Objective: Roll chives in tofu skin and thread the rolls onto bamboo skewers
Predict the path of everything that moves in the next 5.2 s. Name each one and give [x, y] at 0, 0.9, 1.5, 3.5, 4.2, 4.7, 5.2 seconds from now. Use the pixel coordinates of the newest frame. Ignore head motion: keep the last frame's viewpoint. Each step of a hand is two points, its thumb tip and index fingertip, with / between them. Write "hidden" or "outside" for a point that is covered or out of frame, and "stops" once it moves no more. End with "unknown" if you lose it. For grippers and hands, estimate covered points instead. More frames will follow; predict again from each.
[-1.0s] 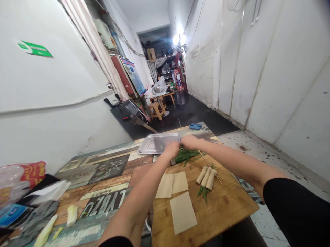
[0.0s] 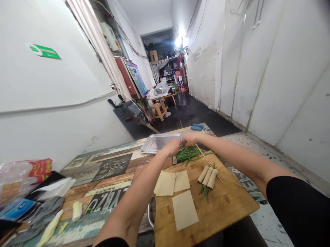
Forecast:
tofu skin sheet: [185, 209] [185, 209] [185, 209] [182, 202] stops
small bunch of chives: [184, 145] [183, 145] [184, 156] [188, 219] [188, 217] [187, 214] [186, 212]
left hand: [181, 146]/[182, 149] [181, 147]/[183, 152] [183, 157]/[179, 143] [186, 224]/[188, 213] [186, 216]/[189, 215] [187, 218]/[189, 215] [184, 216]/[188, 215]
right hand: [187, 147]/[186, 146] [183, 148]/[187, 147] [184, 152]/[184, 153] unknown

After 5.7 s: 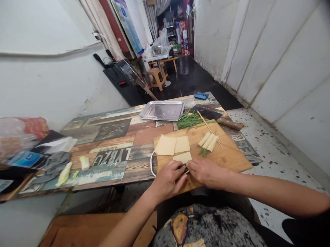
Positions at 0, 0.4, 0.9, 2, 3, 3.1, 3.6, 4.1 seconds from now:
small bunch of chives: [186, 169] [186, 167] [185, 166] [182, 162] [182, 161] [182, 161] hidden hidden
left hand: [187, 176]/[188, 172] [184, 171]/[187, 169] [182, 167]/[185, 166] [182, 169]/[185, 165] [182, 168]/[184, 167] [183, 167]/[184, 168] [184, 165]/[183, 170] [182, 166]/[183, 162]
right hand: [192, 174]/[191, 171] [188, 170]/[190, 171] [188, 165]/[191, 168] [189, 162]/[191, 167] [184, 166]/[188, 167] stops

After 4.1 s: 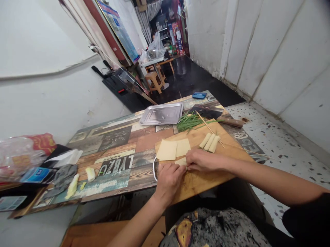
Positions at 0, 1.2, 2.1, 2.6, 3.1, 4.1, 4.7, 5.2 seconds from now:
tofu skin sheet: [182, 163] [181, 160] [193, 158] [193, 157] stops
skewer with tofu skin rolls: [209, 142] [209, 142] [210, 142] [213, 144] [208, 170] [202, 166] [199, 161] [201, 162]
left hand: [184, 170]/[186, 166] [182, 164]/[183, 166] [189, 165]/[192, 163] [191, 163]/[191, 162] [191, 162]/[191, 164] [191, 161]/[191, 167] [202, 169]/[192, 166] [200, 169]/[195, 158]
right hand: [188, 169]/[190, 171] [185, 164]/[187, 163] [225, 145]/[224, 146] [232, 148]/[225, 147] [225, 173]/[223, 177] [218, 167]/[217, 172] [210, 163]/[210, 166] [220, 169]/[217, 171]

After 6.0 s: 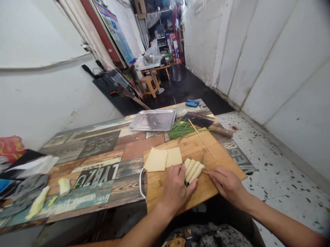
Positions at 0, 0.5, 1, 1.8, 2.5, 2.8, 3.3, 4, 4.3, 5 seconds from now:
tofu skin sheet: [187, 163] [190, 149] stops
skewer with tofu skin rolls: [194, 171] [197, 154] stops
bamboo skewer: [202, 139] [200, 137] [208, 147] [225, 172] [224, 170] [223, 169] [222, 165] [220, 164] [218, 164] [216, 164]
left hand: [193, 177]/[188, 166] [197, 160]/[190, 153] [199, 162]/[193, 162] stops
right hand: [211, 177]/[207, 177] [203, 138]/[206, 139] unknown

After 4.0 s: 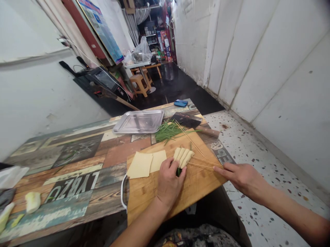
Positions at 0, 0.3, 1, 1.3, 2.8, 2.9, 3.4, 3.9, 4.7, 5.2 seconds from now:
bamboo skewer: [204, 167] [203, 167] [200, 166] [200, 167] [202, 172] [202, 172] [203, 172] [201, 171] [198, 169] [195, 168]
right hand: [229, 173]/[214, 168] [226, 172]/[211, 167] [223, 174]/[208, 168] [203, 171]/[193, 163] [222, 183]/[207, 173] [222, 183]/[208, 174] [222, 183]/[209, 174] [219, 182]/[205, 172] [210, 175]/[206, 178] [205, 173]/[201, 175]

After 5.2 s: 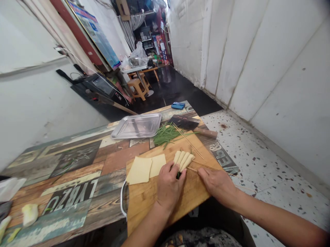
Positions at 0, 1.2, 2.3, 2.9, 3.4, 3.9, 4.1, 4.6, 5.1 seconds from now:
bamboo skewer: [194, 171] [198, 171] [194, 170] [201, 174] [196, 171] [193, 170] [193, 169] [191, 168] [190, 167]
right hand: [204, 175]/[201, 178] [214, 179]/[203, 173] [201, 176]/[192, 170] [223, 185]/[210, 176] [202, 175]/[200, 177] [198, 171]/[198, 176] [198, 171]/[198, 176] [195, 169]/[194, 173] [194, 168]/[191, 171]

